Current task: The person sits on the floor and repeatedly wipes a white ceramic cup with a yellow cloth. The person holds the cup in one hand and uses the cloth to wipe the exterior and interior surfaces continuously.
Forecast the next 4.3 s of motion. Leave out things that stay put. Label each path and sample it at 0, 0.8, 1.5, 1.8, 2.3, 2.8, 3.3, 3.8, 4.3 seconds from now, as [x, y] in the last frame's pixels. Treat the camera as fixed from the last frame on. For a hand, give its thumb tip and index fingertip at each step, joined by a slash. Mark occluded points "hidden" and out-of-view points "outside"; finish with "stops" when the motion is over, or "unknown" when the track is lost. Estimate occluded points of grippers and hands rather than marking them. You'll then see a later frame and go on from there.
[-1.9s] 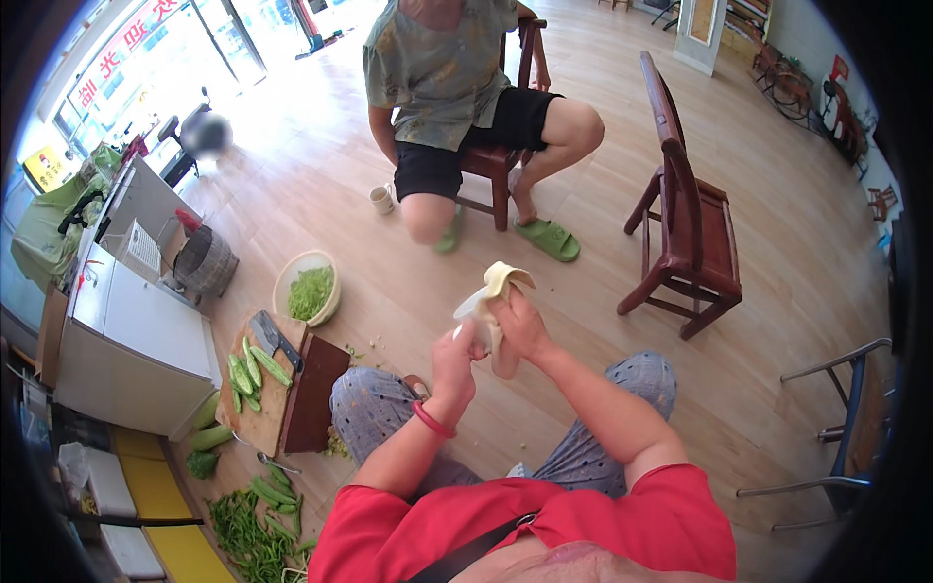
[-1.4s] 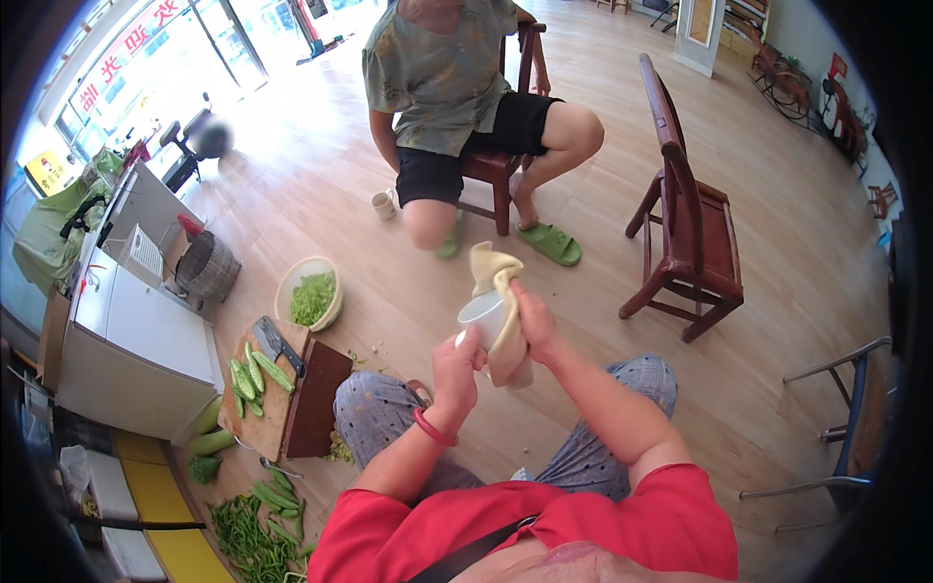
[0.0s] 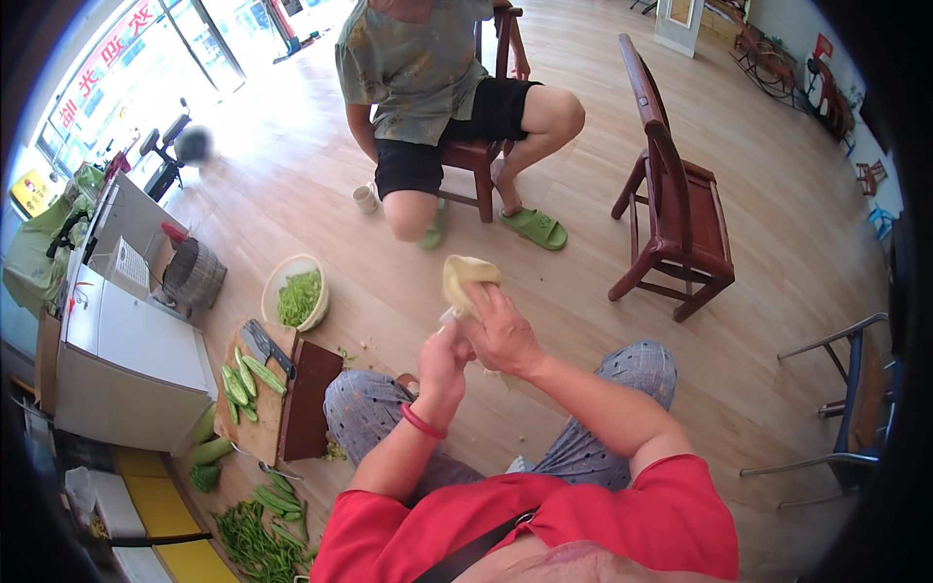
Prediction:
white ceramic mug with pink flowers: [458, 316] [473, 329] [502, 323] [461, 330] [467, 342] [446, 362] [433, 380] [431, 369] [453, 356]
yellow cloth: [468, 283] [482, 300] [530, 316] [490, 337] [474, 384] [463, 398] [437, 415] [447, 399] [467, 381]
left hand: [449, 317]/[460, 334] [442, 321]/[456, 338] [516, 344]/[484, 311] [456, 329]/[459, 310] [438, 327]/[461, 310] [426, 346]/[457, 335] [412, 368]/[442, 373] [414, 364]/[432, 349] [436, 346]/[457, 344]
right hand: [465, 318]/[473, 288] [488, 288]/[476, 285] [521, 293]/[518, 304] [482, 337]/[482, 328] [458, 393]/[455, 367] [452, 408]/[446, 384] [425, 413]/[430, 398] [433, 396]/[436, 376] [459, 376]/[455, 366]

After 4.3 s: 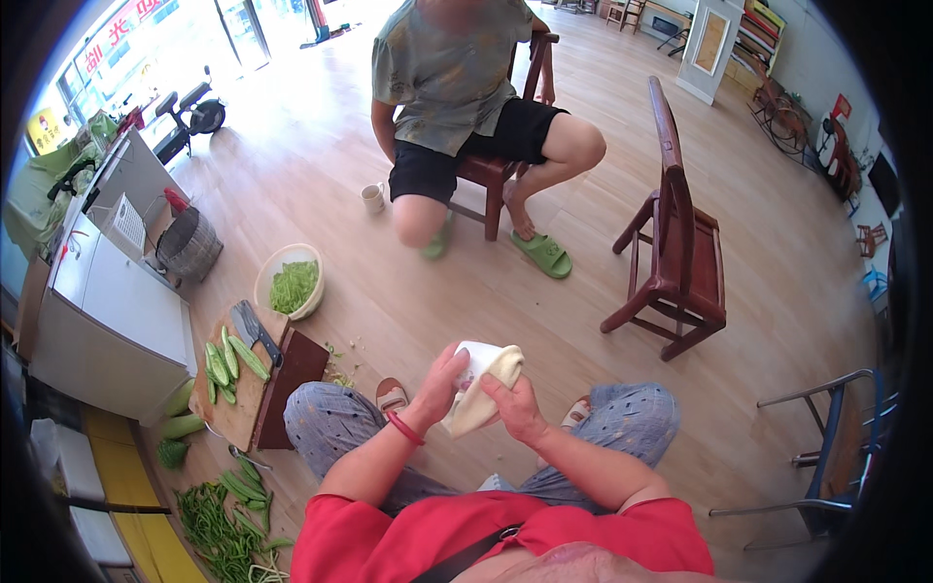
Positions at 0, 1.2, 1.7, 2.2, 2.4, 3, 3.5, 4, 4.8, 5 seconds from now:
white ceramic mug with pink flowers: [475, 363] [475, 367] [479, 371] [485, 377] [485, 360] [484, 381] [484, 356] [476, 377] [477, 369] [467, 345]
yellow cloth: [488, 388] [493, 389] [498, 387] [500, 399] [489, 388] [495, 400] [494, 379] [484, 399] [498, 369] [492, 360]
left hand: [461, 351]/[479, 352] [449, 347]/[473, 343] [460, 348]/[483, 347] [468, 361]/[486, 363] [469, 338]/[486, 346] [469, 356]/[480, 354] [468, 332]/[483, 342] [462, 342]/[485, 355] [485, 374]/[476, 368] [478, 346]/[473, 347]
right hand: [482, 382]/[476, 373] [467, 409]/[467, 388] [473, 404]/[472, 384] [477, 406]/[475, 391] [470, 403]/[472, 381] [472, 408]/[472, 388] [473, 393]/[472, 370] [469, 412]/[463, 387] [478, 377]/[478, 367] [480, 365]/[481, 359]

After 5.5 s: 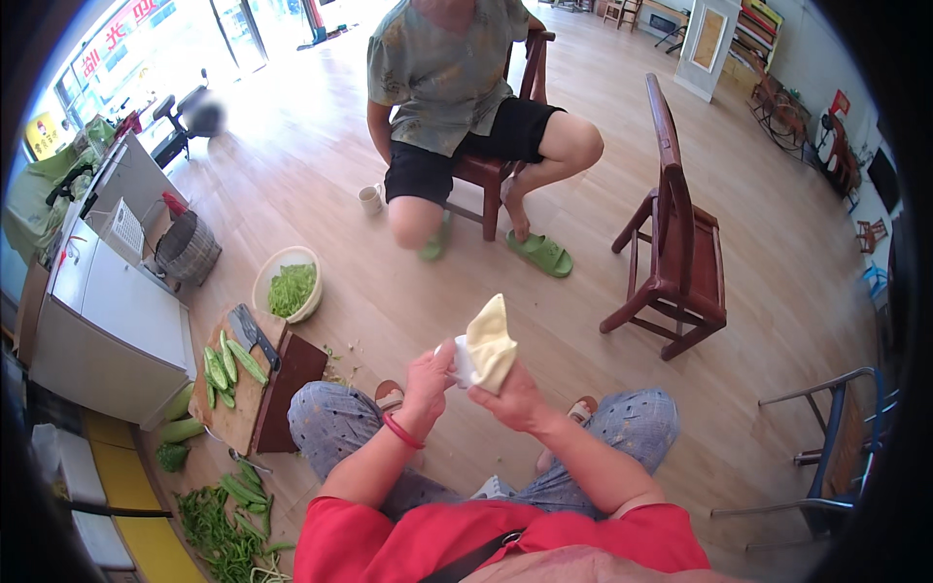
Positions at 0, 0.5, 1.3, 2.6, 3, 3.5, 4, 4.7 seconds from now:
white ceramic mug with pink flowers: [464, 361] [446, 347] [452, 343] [442, 330] [443, 329] [451, 329] [478, 365] [484, 324]
yellow cloth: [490, 345] [464, 318] [473, 316] [463, 312] [454, 318] [466, 316] [495, 350] [514, 352]
left hand: [448, 342]/[454, 356] [442, 335]/[450, 338] [445, 336]/[450, 345] [431, 331]/[439, 360] [430, 319]/[448, 331] [443, 329]/[452, 362] [448, 359]/[452, 400] [442, 319]/[451, 347]
right hand: [476, 384]/[481, 350] [454, 351]/[466, 326] [470, 319]/[466, 316] [455, 327]/[466, 301] [446, 339]/[474, 298] [463, 332]/[465, 313] [509, 318]/[481, 320] [526, 308]/[484, 306]

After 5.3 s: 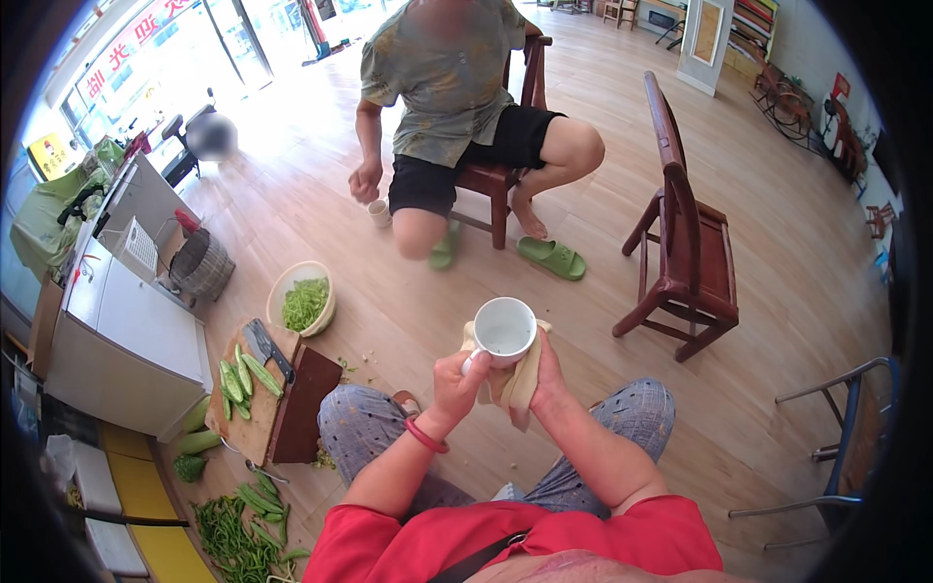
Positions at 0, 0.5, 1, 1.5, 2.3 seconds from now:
white ceramic mug with pink flowers: [504, 332] [492, 338] [506, 362] [508, 328] [523, 315]
yellow cloth: [516, 376] [517, 380] [528, 365] [537, 323] [551, 317]
left hand: [485, 355]/[486, 372] [467, 355]/[475, 378] [488, 389]/[480, 415] [472, 345]/[473, 365] [477, 330]/[487, 327]
right hand: [533, 321]/[505, 322] [530, 328]/[510, 331] [538, 335]/[515, 334] [521, 330]/[509, 319] [537, 318]/[527, 310]

